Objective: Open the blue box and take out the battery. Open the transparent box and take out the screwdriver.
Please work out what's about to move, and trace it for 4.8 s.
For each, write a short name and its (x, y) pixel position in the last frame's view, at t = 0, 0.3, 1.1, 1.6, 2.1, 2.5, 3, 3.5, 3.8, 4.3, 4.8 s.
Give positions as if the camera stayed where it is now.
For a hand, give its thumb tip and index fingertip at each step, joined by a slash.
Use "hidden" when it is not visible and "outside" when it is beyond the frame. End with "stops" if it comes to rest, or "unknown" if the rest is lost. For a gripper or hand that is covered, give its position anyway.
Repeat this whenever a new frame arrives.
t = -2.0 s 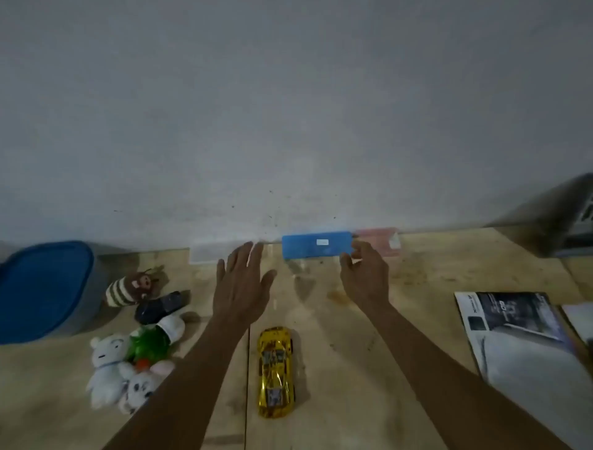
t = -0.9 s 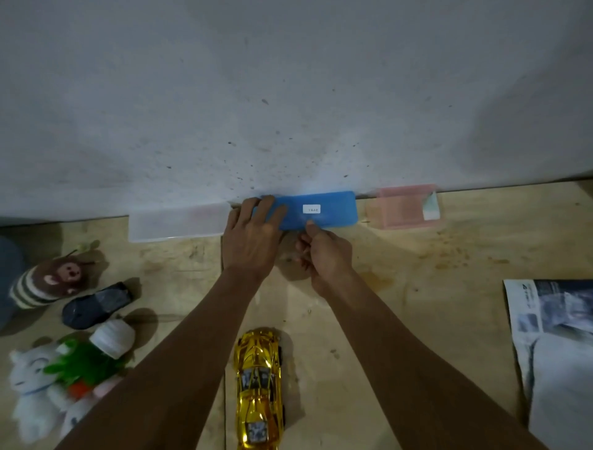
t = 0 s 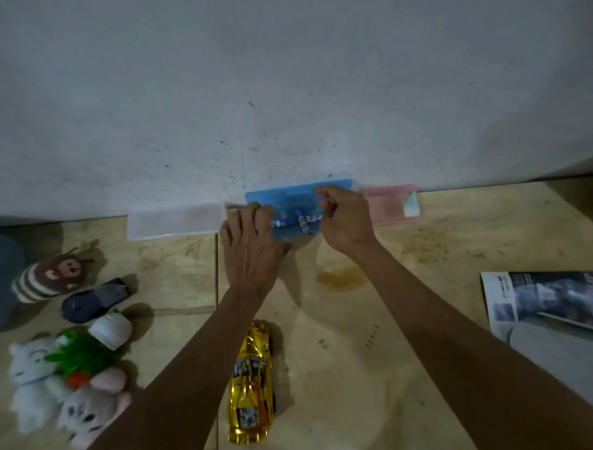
bunch of blue batteries: (298, 221) (293, 225) (280, 229) (303, 245) (306, 250) (308, 254) stops
left hand: (290, 249)/(264, 213) (272, 237)/(259, 199) (265, 243)/(259, 206) (253, 238)/(258, 205) (264, 240)/(259, 203) (259, 238)/(258, 204) (270, 239)/(249, 218) (271, 229)/(263, 215) (272, 226)/(269, 209) (166, 254)/(156, 227) (146, 250)/(150, 222)
right hand: (329, 214)/(316, 198) (301, 227)/(297, 206) (276, 227)/(292, 224) (290, 230)/(290, 221) (288, 251)/(296, 250) (291, 246)/(296, 239) (323, 221)/(327, 200) (329, 233)/(323, 215) (331, 233)/(323, 212) (216, 251)/(215, 248) (177, 229)/(172, 242)

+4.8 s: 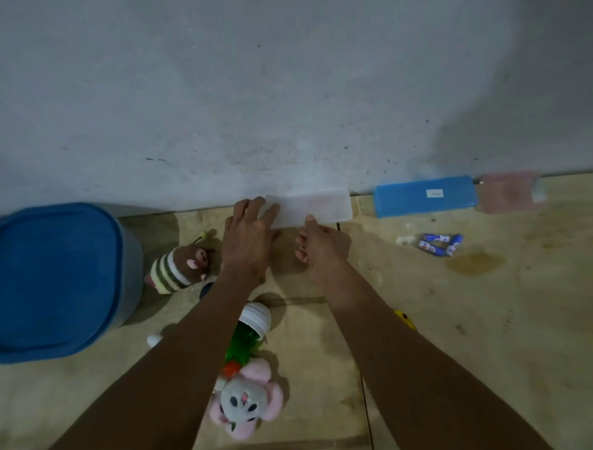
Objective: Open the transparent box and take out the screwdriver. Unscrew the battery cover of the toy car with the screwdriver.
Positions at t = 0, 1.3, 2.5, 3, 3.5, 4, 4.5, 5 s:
red and clear screwdriver: hidden hidden (296, 229) (297, 217) (485, 257) (551, 330) (584, 376) outside
gold toy car: (405, 321) (405, 321) (405, 321) (405, 321) (405, 321) (388, 354) (419, 396) outside
left hand: (268, 239)/(271, 211) (270, 235)/(272, 208) (275, 246)/(268, 217) (271, 242)/(269, 215) (382, 294)/(362, 258) (444, 378)/(420, 342) (473, 419)/(442, 375) outside
right hand: (307, 217)/(301, 230) (305, 226)/(303, 235) (309, 233)/(297, 219) (301, 221)/(302, 213) (485, 257)/(482, 256) (553, 331)/(548, 325) (588, 385)/(578, 370) outside

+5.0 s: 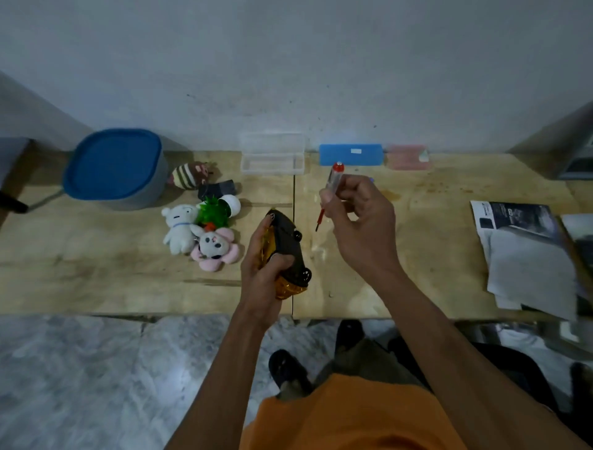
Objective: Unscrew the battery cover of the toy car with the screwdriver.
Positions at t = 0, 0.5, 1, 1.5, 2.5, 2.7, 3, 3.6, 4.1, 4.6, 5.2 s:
red and clear screwdriver: (329, 193) (369, 164) (462, 91) (454, 80) (425, 79) (413, 84) (394, 96) (396, 104) (412, 91) (384, 166) (357, 197)
gold toy car: (285, 254) (329, 232) (397, 177) (398, 160) (382, 162) (374, 165) (357, 172) (352, 183) (368, 177) (361, 188) (336, 223)
black battery cover: (289, 252) (331, 228) (409, 167) (413, 147) (393, 151) (383, 155) (363, 163) (356, 176) (375, 170) (366, 182) (338, 215)
left hand: (296, 261)/(276, 219) (321, 243)/(318, 186) (402, 201)/(385, 129) (408, 197)/(383, 113) (394, 200)/(371, 116) (387, 203)/(363, 120) (371, 211)/(349, 126) (365, 223)/(344, 135) (380, 217)/(355, 128) (374, 222)/(345, 142) (351, 256)/(324, 179)
right hand: (327, 189)/(331, 184) (369, 160)/(397, 112) (463, 86)/(521, 20) (458, 75)/(507, 12) (418, 72)/(465, 6) (415, 73)/(442, 25) (398, 80)/(422, 31) (392, 91)/(434, 44) (416, 78)/(445, 33) (363, 167)/(349, 158) (334, 201)/(327, 194)

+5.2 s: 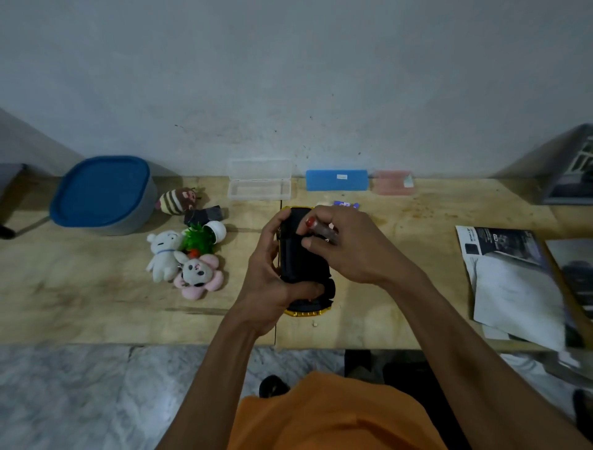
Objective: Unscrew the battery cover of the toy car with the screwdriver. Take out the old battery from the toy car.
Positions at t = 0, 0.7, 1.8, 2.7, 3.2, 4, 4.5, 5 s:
red and clear screwdriver: (328, 234) (313, 249) (330, 244) (347, 252) (348, 254) hidden hidden hidden
gold toy car: (305, 261) (282, 279) (274, 247) (296, 242) (308, 246) (315, 227) stops
black battery cover: (303, 256) (276, 273) (313, 250) (324, 252) (324, 252) hidden hidden hidden
blue and white battery: hidden hidden (273, 237) (295, 233) (306, 237) (313, 218) (313, 216) (316, 220)
blue and white battery: hidden hidden (274, 243) (295, 239) (307, 244) (314, 225) stops
blue and white battery: hidden hidden (274, 250) (296, 246) (308, 250) (316, 233) stops
left hand: (322, 293)/(297, 214) (294, 308)/(277, 235) (286, 266)/(266, 218) (308, 262)/(287, 215) (317, 268)/(298, 219) (329, 248)/(304, 198) (325, 245)/(304, 200) (329, 247)/(310, 202)
right hand: (305, 238)/(298, 230) (284, 258)/(288, 253) (318, 247)/(323, 250) (348, 255)/(345, 250) (342, 251)/(347, 249) (332, 215)/(322, 216) (328, 215)/(325, 214) (326, 216)/(326, 211)

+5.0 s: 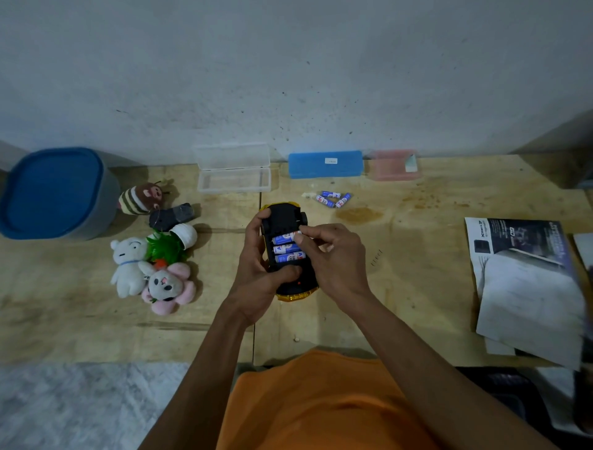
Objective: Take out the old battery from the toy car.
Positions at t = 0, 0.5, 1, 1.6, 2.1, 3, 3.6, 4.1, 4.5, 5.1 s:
gold toy car: (288, 251) (289, 254) (288, 250) (293, 251) (298, 260) (286, 253) (284, 253) (286, 259) (284, 265) (250, 272)
blue and white battery: (287, 249) (288, 253) (288, 248) (315, 244) (320, 239) (333, 256) (333, 259) (313, 260) (329, 249) hidden
blue and white battery: (290, 257) (291, 262) (290, 257) (291, 262) (299, 268) (288, 260) (286, 258) (286, 262) (295, 253) (319, 276)
left hand: (301, 274)/(279, 215) (292, 281)/(276, 218) (294, 278)/(277, 216) (298, 283)/(285, 216) (303, 290)/(292, 226) (296, 287)/(274, 218) (292, 286)/(272, 220) (293, 290)/(278, 223) (290, 297)/(273, 230) (252, 298)/(244, 239)
right hand: (298, 233)/(300, 225) (317, 231)/(305, 231) (311, 244)/(301, 245) (286, 249)/(287, 249) (295, 250)/(295, 252) (309, 250)/(299, 257) (307, 250)/(302, 255) (285, 251)/(284, 252) (309, 231)/(301, 242) (320, 234)/(309, 252)

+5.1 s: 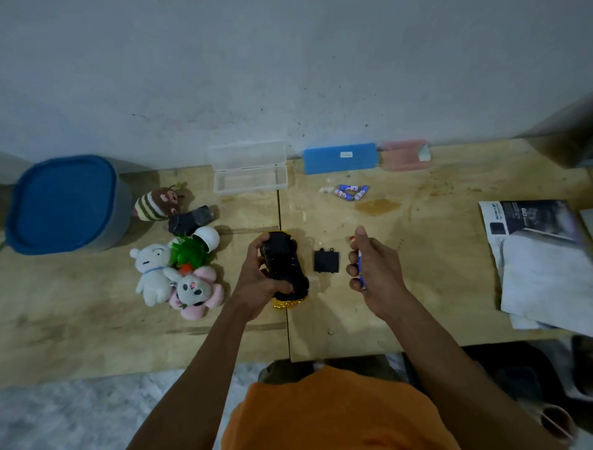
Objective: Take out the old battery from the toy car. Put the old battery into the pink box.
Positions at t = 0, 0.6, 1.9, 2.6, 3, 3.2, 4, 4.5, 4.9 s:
gold toy car: (284, 269) (287, 263) (304, 240) stops
blue and white battery: (359, 267) (345, 288) hidden (437, 180) (436, 138) (414, 148) hidden hidden hidden
pink plastic box: (406, 155) (406, 155) (411, 151) (416, 147) (416, 146) (409, 148) (417, 152) stops
left hand: (291, 294)/(275, 237) (289, 294)/(280, 236) (405, 164)/(396, 150) (408, 163)/(395, 144) (406, 174)/(393, 145) (408, 171)/(398, 147) (404, 163)/(399, 144) (402, 166)/(397, 151) (400, 159)/(396, 153)
right hand: (358, 226)/(346, 245) (343, 246)/(333, 263) (424, 156)/(417, 169) (429, 150)/(427, 161) (425, 140)/(419, 139) (408, 152)/(405, 148) (427, 162)/(429, 144) (423, 164)/(423, 151) (429, 169)/(426, 149)

